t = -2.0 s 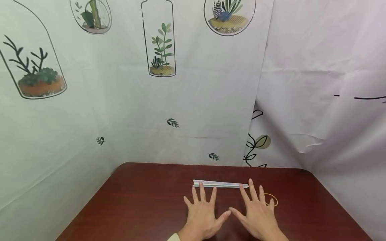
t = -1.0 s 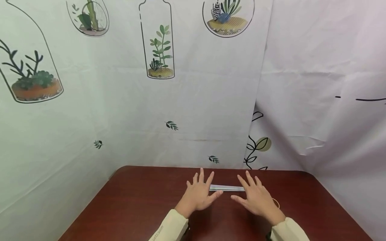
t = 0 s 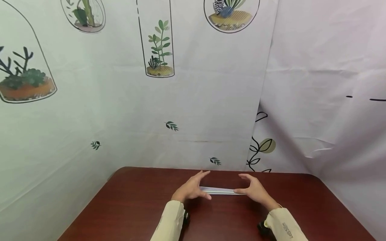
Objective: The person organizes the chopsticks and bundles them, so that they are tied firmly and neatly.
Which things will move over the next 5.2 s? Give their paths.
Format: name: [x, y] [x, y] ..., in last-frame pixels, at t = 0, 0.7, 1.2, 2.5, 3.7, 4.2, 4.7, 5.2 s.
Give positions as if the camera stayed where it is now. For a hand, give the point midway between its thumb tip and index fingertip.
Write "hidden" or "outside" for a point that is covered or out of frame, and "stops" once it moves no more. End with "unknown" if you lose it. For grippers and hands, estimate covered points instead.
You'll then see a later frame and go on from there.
bundle of pastel chopsticks: [223, 191] [224, 189] [224, 190] [225, 194] [225, 195] [225, 196] [226, 193] [230, 182]
left hand: [208, 187] [207, 189] [199, 189] [201, 197] [202, 199] [203, 199] [203, 196] [208, 182]
right hand: [235, 185] [239, 188] [241, 191] [240, 194] [241, 198] [241, 199] [241, 197] [246, 186]

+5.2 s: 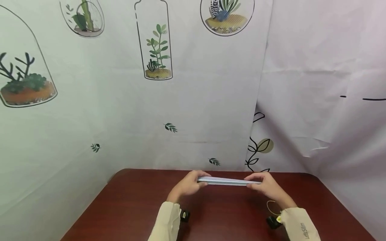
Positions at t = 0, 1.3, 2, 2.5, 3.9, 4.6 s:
bundle of pastel chopsticks: [228, 181] [231, 174] [232, 171] [235, 170] [238, 170] [242, 171]
left hand: [207, 182] [208, 174] [209, 173] [212, 171] [213, 171] [219, 166]
right hand: [244, 186] [248, 178] [248, 176] [246, 175] [242, 171] [245, 173]

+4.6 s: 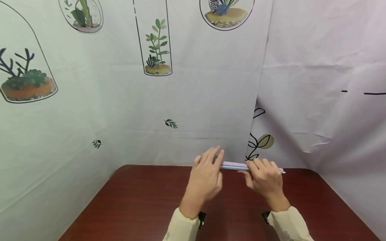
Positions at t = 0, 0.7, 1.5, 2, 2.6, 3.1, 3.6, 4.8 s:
bundle of pastel chopsticks: [242, 167] [241, 166] [238, 166] [237, 166] [238, 166] [238, 165] [235, 164] [232, 163]
left hand: [219, 162] [225, 168] [220, 168] [220, 167] [223, 166] [228, 165] [222, 163] [219, 163]
right hand: [245, 169] [248, 167] [245, 165] [245, 167] [246, 168] [247, 167] [244, 167] [261, 156]

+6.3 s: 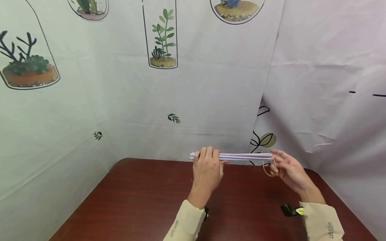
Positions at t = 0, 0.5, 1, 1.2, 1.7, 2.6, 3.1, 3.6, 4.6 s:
yellow rubber band: [270, 167] [281, 159] [274, 158] [263, 160] [254, 160] [255, 159] [260, 156] [263, 153] [264, 157]
right hand: [272, 158] [279, 155] [265, 155] [257, 160] [249, 162] [247, 156] [256, 150] [261, 148] [257, 154]

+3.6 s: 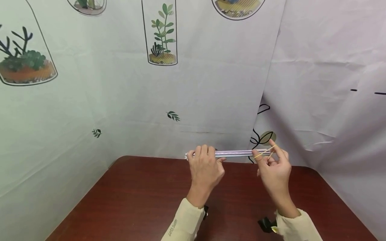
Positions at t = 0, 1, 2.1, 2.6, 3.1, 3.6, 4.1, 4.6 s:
yellow rubber band: [264, 152] [264, 155] [257, 160] [253, 159] [263, 155] [269, 153] [268, 156] [267, 159]
right hand: [261, 146] [257, 153] [250, 163] [240, 165] [261, 149] [270, 145] [265, 152] [266, 152]

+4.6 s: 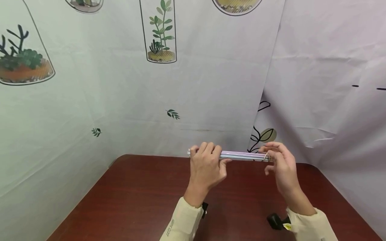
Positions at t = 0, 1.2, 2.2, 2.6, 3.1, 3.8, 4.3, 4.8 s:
bundle of pastel chopsticks: [234, 155] [236, 155] [238, 158] [238, 157] [242, 160] [244, 161] stops
yellow rubber band: [268, 157] [267, 157] [256, 160] [254, 160] [254, 161] [250, 162] [247, 161] [246, 160]
left hand: [223, 158] [222, 159] [225, 160] [226, 159] [229, 161] [230, 162] [232, 163] [233, 160]
right hand: [266, 150] [270, 158] [256, 165] [249, 161] [251, 162] [246, 162] [247, 164] [252, 162]

